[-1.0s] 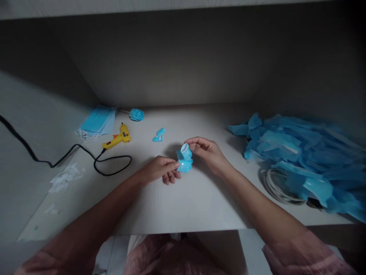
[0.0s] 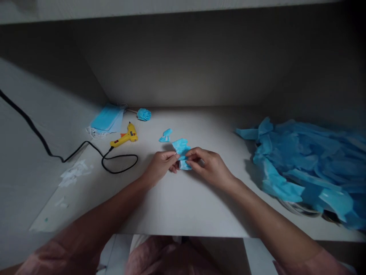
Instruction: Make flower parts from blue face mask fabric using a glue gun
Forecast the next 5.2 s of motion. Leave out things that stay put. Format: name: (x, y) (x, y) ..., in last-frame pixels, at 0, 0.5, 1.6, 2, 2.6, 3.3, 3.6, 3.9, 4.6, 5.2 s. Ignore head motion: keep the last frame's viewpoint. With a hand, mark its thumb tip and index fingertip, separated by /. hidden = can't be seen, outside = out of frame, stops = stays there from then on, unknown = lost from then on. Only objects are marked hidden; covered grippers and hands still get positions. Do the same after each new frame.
strip of joined blue fabric petals: (181, 148) (183, 149) (183, 150) (183, 151) (184, 149) (189, 150) (187, 150) (188, 151) (189, 153) (190, 156)
right hand: (190, 161)/(185, 158) (189, 161)/(186, 160) (193, 153)/(189, 148) (192, 157)/(186, 151) (198, 146)/(188, 151) (191, 156)/(195, 159) (193, 153)/(192, 159) (189, 158)/(189, 161) (194, 153)/(190, 163) (190, 155)/(192, 159)

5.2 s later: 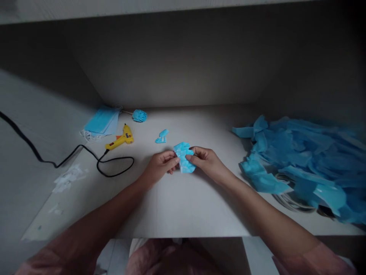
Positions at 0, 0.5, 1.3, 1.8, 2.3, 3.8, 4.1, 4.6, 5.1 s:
strip of joined blue fabric petals: (184, 157) (184, 159) (185, 164) (187, 173) (187, 174) (186, 163) (184, 162) (182, 160) (183, 155)
left hand: (180, 159)/(179, 162) (179, 159)/(176, 166) (179, 159)/(176, 166) (182, 165)/(177, 171) (183, 166)/(177, 171) (177, 156)/(176, 164) stops

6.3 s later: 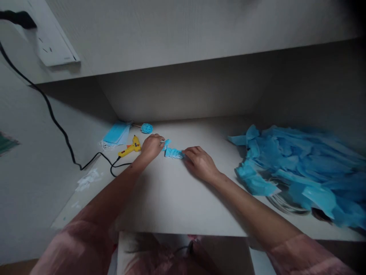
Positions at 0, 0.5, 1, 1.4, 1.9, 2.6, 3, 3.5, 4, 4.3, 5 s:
strip of joined blue fabric petals: (174, 154) (184, 153) (185, 158) (182, 157) (178, 162) (179, 162) (180, 162) (180, 159) (180, 159) (178, 158) (181, 173)
left hand: (163, 142)/(164, 140) (169, 139)/(167, 141) (177, 145)/(183, 142) (174, 164)/(180, 161) (176, 171)/(183, 169) (175, 171)/(182, 170) (174, 172)/(181, 172) (177, 172)/(184, 174) (176, 173)/(182, 175) (173, 166)/(178, 166) (172, 180)/(178, 186)
right hand: (187, 159)/(181, 153) (191, 156)/(188, 154) (193, 157)/(189, 159) (194, 172)/(186, 159) (195, 178)/(189, 156) (199, 160)/(188, 157) (196, 160)/(185, 162) (192, 160)/(188, 158) (192, 155)/(190, 158) (191, 157)/(187, 156) (186, 162)/(182, 163)

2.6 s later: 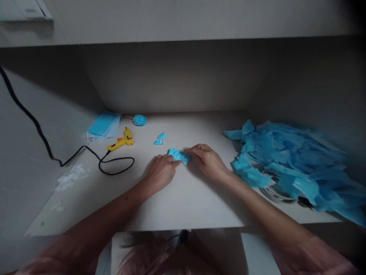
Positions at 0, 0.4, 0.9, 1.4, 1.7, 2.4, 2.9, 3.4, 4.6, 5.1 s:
strip of joined blue fabric petals: (179, 157) (179, 157) (180, 154) (180, 154) (178, 153) (182, 169) (181, 164) (186, 163) stops
blue fabric petal with white stripe: (158, 142) (158, 142) (158, 142) (158, 142) (158, 142) (158, 142) (158, 142) (160, 143) (185, 154) (183, 153)
left hand: (172, 166)/(179, 165) (171, 166)/(178, 166) (174, 167)/(181, 168) (174, 168)/(179, 170) (170, 160)/(176, 160) (170, 175)/(176, 181) (166, 176)/(174, 176) (159, 144)/(159, 141) (185, 157)/(179, 158) (181, 152)/(179, 152)
right hand: (198, 154)/(186, 152) (194, 155)/(182, 156) (190, 154)/(186, 152) (190, 149)/(188, 152) (189, 151)/(185, 151) (184, 157)/(180, 157) (185, 159)/(183, 162) (191, 152)/(185, 148) (187, 150)/(187, 155) (186, 157)/(190, 161)

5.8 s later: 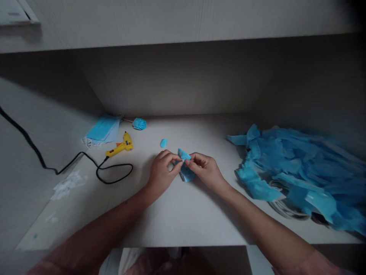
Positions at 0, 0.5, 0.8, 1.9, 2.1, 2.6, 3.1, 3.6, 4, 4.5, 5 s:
left hand: (179, 161)/(180, 162) (178, 164)/(180, 166) (178, 165)/(179, 167) (179, 164)/(180, 166) (178, 163)/(180, 165) (176, 155)/(176, 154) (183, 166)/(178, 168) (182, 167)/(180, 168) (176, 157)/(173, 162) (180, 164)/(181, 165) (178, 165)/(181, 167)

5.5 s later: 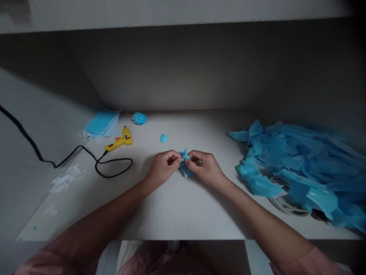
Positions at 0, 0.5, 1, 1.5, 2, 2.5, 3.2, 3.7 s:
left hand: (180, 159)/(181, 162) (175, 150)/(174, 151) (181, 159)/(178, 162) (181, 161)/(177, 164) (177, 154)/(175, 160) (181, 160)/(182, 160) (181, 161)/(182, 163) (178, 152)/(180, 153)

